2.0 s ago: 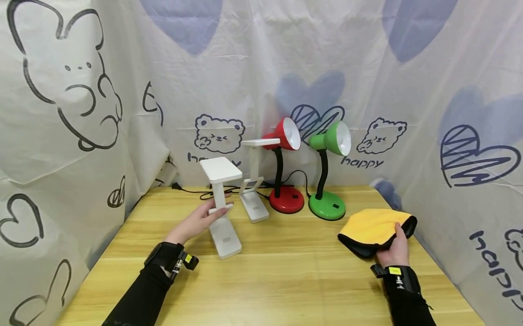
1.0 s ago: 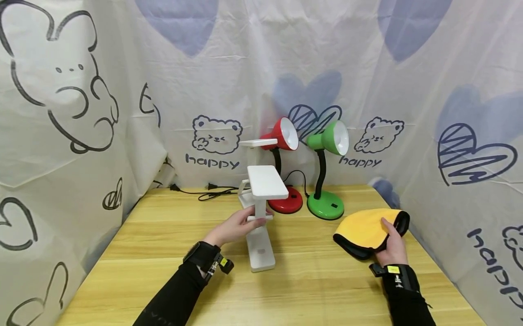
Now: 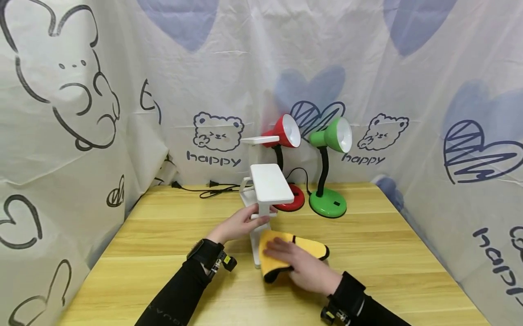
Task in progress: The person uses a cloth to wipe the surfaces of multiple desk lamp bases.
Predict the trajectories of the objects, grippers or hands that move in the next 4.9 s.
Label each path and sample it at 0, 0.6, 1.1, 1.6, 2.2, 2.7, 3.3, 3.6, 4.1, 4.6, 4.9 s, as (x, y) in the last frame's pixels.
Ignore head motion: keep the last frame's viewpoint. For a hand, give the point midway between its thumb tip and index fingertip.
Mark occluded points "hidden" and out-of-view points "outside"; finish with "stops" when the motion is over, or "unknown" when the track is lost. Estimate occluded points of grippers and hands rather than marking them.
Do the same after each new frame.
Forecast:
yellow cloth with black trim: (288, 253) (275, 244) (277, 247) (281, 270) (276, 255) (274, 241) (278, 257) (281, 269) (277, 259) (273, 242) (275, 245)
right hand: (277, 258) (249, 250) (253, 256) (261, 282) (252, 261) (251, 242) (255, 264) (255, 277) (252, 263) (251, 241) (251, 246)

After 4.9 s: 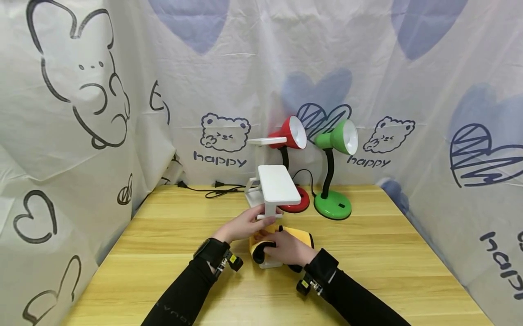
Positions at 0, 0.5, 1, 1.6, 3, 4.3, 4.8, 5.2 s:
yellow cloth with black trim: (280, 245) (286, 269) (281, 249) (280, 250) (279, 242) (279, 240) (282, 251) (285, 267)
right hand: (257, 245) (261, 272) (258, 249) (258, 249) (256, 244) (257, 236) (259, 252) (260, 270)

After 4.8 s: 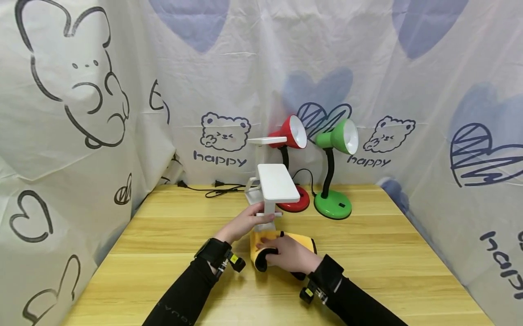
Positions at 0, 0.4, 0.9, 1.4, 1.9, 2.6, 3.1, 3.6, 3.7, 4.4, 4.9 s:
yellow cloth with black trim: (282, 251) (286, 266) (281, 248) (280, 238) (288, 258) (306, 225) (290, 236) (292, 238) (294, 241) (296, 253) (289, 236)
right hand: (259, 252) (261, 270) (260, 245) (260, 236) (272, 264) (305, 213) (275, 211) (279, 222) (281, 228) (286, 240) (281, 217)

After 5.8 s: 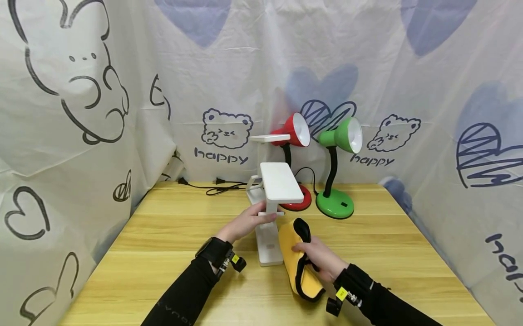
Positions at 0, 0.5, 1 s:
yellow cloth with black trim: (298, 260) (292, 242) (291, 236)
right hand: (289, 246) (284, 226) (282, 219)

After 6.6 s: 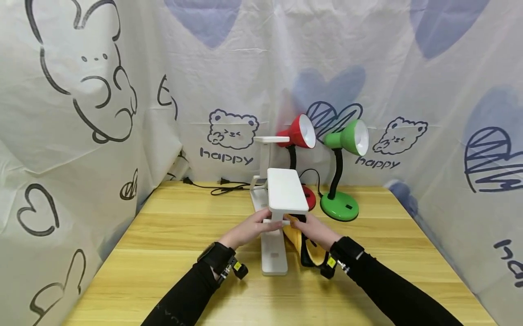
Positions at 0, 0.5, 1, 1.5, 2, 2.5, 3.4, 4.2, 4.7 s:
yellow cloth with black trim: (300, 241) (308, 275) (303, 264) (305, 270) (295, 287) (280, 285) (288, 267) (293, 264) (296, 265)
right hand: (285, 216) (296, 262) (293, 249) (295, 255) (278, 280) (258, 267) (267, 279) (274, 279) (276, 279)

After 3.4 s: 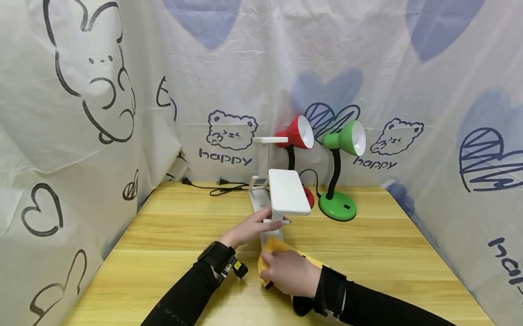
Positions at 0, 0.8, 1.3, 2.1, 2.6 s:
yellow cloth with black trim: (287, 266) (292, 263) (294, 264) (301, 265) (287, 263)
right hand: (266, 278) (273, 278) (275, 278) (280, 277) (265, 279)

